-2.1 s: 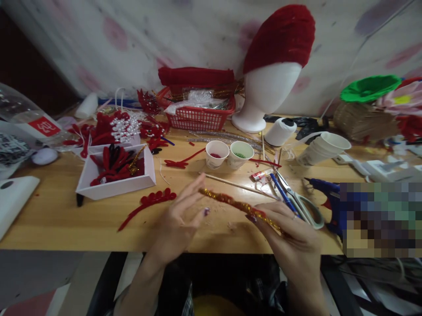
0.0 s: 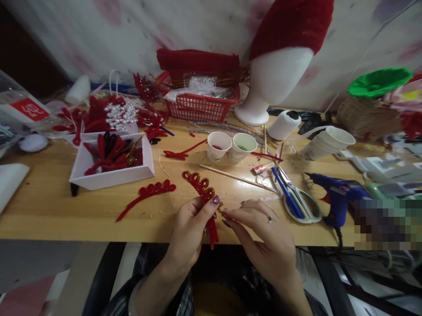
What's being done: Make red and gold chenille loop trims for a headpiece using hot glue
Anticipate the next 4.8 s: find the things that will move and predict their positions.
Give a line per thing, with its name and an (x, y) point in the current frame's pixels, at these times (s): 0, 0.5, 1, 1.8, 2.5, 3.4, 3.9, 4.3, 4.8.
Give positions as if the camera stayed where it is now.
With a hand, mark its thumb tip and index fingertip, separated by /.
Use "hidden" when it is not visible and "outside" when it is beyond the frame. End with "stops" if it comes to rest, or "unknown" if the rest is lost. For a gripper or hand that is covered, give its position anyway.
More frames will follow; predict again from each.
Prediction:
red and gold chenille loop trim: (208, 197) (206, 199) (208, 198) (206, 199) (205, 198) (212, 199) (211, 198) (209, 197) (202, 191)
left hand: (223, 196)/(218, 204) (225, 198)/(218, 209) (226, 201)/(221, 213) (223, 201)/(219, 213) (224, 199)/(222, 211) (218, 199)/(225, 207) (222, 205)/(234, 205) (225, 207)/(225, 210) (217, 203)/(210, 213)
right hand: (232, 217)/(224, 215) (235, 213)/(225, 217) (236, 217)/(225, 219) (235, 216)/(223, 218) (231, 214)/(224, 218) (236, 214)/(227, 215) (239, 216)/(237, 224) (236, 217)/(241, 218) (249, 210)/(252, 220)

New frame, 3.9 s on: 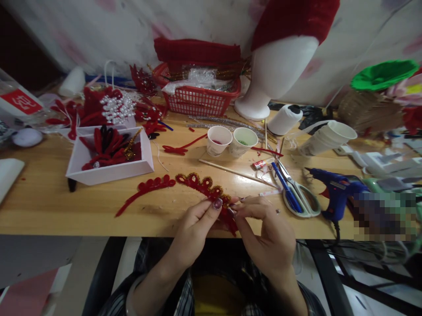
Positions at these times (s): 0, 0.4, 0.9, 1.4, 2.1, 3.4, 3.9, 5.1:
red and gold chenille loop trim: (211, 193) (209, 192) (202, 186) (202, 185) (202, 185) (202, 185) (202, 185) (212, 186)
left hand: (222, 200)/(235, 200) (225, 201)/(225, 204) (217, 198)/(210, 208) (231, 213)/(234, 207) (228, 213)/(224, 216) (222, 230)/(216, 232) (190, 203)/(195, 207) (225, 197)/(216, 199)
right hand: (239, 210)/(238, 219) (237, 212)/(242, 212) (249, 204)/(252, 214) (242, 209)/(234, 212) (237, 217)/(228, 219) (237, 228)/(218, 236) (224, 198)/(220, 193) (236, 200)/(233, 207)

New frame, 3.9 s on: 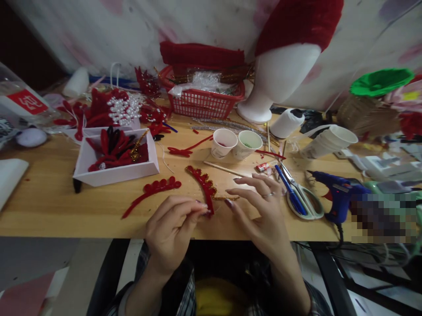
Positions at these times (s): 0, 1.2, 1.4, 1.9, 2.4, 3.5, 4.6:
red and gold chenille loop trim: (206, 187) (219, 188) (219, 189) (211, 196) stops
left hand: (198, 205)/(204, 209) (233, 199)/(223, 201) (236, 202)/(226, 203) (237, 214)/(224, 216) (236, 202)/(225, 208) (240, 220)/(231, 220) (234, 214)/(232, 216)
right hand: (231, 200)/(227, 195) (244, 202)/(241, 209) (245, 203)/(240, 209) (243, 205)/(239, 211) (244, 208)/(240, 207) (234, 207)/(237, 212) (235, 205)/(234, 208)

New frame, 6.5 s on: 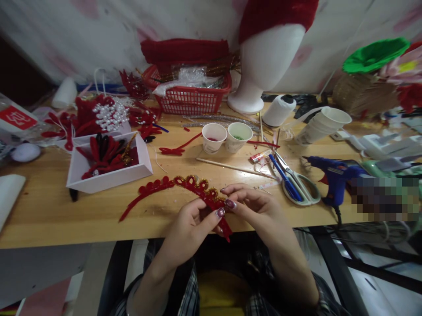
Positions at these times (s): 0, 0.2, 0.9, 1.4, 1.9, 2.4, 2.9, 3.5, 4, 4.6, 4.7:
red and gold chenille loop trim: (207, 194) (205, 194) (203, 193) (195, 196) (200, 193) (201, 192) (204, 191) (201, 193) (201, 193) (211, 196) (213, 195)
left hand: (227, 210)/(226, 211) (225, 208)/(224, 205) (221, 203)/(218, 205) (223, 202)/(219, 215) (230, 211)/(223, 215) (224, 211)/(218, 212) (221, 215)/(219, 209) (224, 211)/(222, 215) (226, 210)/(224, 214) (223, 210)/(225, 214) (224, 212)/(227, 218)
right hand: (227, 202)/(227, 203) (230, 200)/(227, 198) (231, 205)/(224, 211) (230, 205)/(222, 211) (236, 208)/(229, 213) (238, 208)/(231, 213) (237, 209)/(231, 213) (235, 210)/(229, 214) (234, 212)/(228, 215) (242, 206)/(237, 208) (235, 208)/(233, 213)

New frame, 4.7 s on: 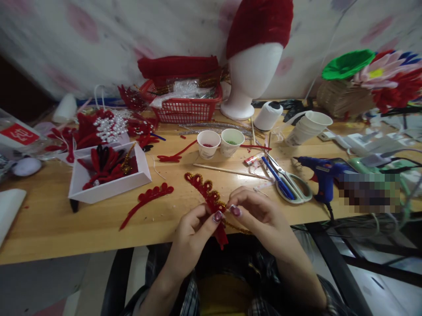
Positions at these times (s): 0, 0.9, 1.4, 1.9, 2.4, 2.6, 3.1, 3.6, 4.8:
red and gold chenille loop trim: (210, 197) (209, 199) (210, 197) (211, 196) (212, 196) (216, 196) (217, 197) (222, 194) (237, 183)
left hand: (221, 213)/(225, 219) (224, 221)/(224, 226) (220, 217)/(220, 227) (221, 214)/(224, 221) (221, 216)/(225, 220) (227, 224)/(227, 220) (223, 223)/(224, 226) (219, 215)/(222, 214) (216, 200)/(220, 201)
right hand: (231, 208)/(230, 214) (226, 213)/(231, 220) (225, 208)/(229, 216) (231, 204)/(232, 213) (227, 213)/(225, 216) (225, 212)/(227, 217) (222, 211)/(226, 221) (226, 204)/(230, 216) (229, 191)/(232, 208)

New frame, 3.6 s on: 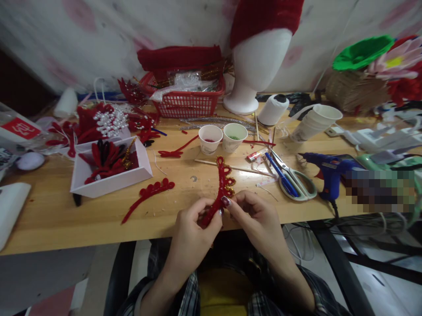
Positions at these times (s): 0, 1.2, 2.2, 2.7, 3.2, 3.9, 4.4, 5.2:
red and gold chenille loop trim: (224, 190) (239, 178) (238, 181) (236, 181) (233, 184) (231, 182) (229, 182) (216, 182)
left hand: (219, 211)/(223, 209) (217, 196)/(221, 197) (209, 198)/(214, 202) (210, 197)/(213, 201) (207, 198)/(205, 204) (210, 195)/(214, 191) (210, 196)/(217, 193) (214, 198)/(212, 205)
right hand: (227, 200)/(231, 212) (231, 187)/(233, 204) (227, 194)/(229, 209) (225, 194)/(228, 209) (222, 197)/(223, 209) (223, 195)/(226, 210) (226, 193)/(228, 207) (219, 200)/(222, 202)

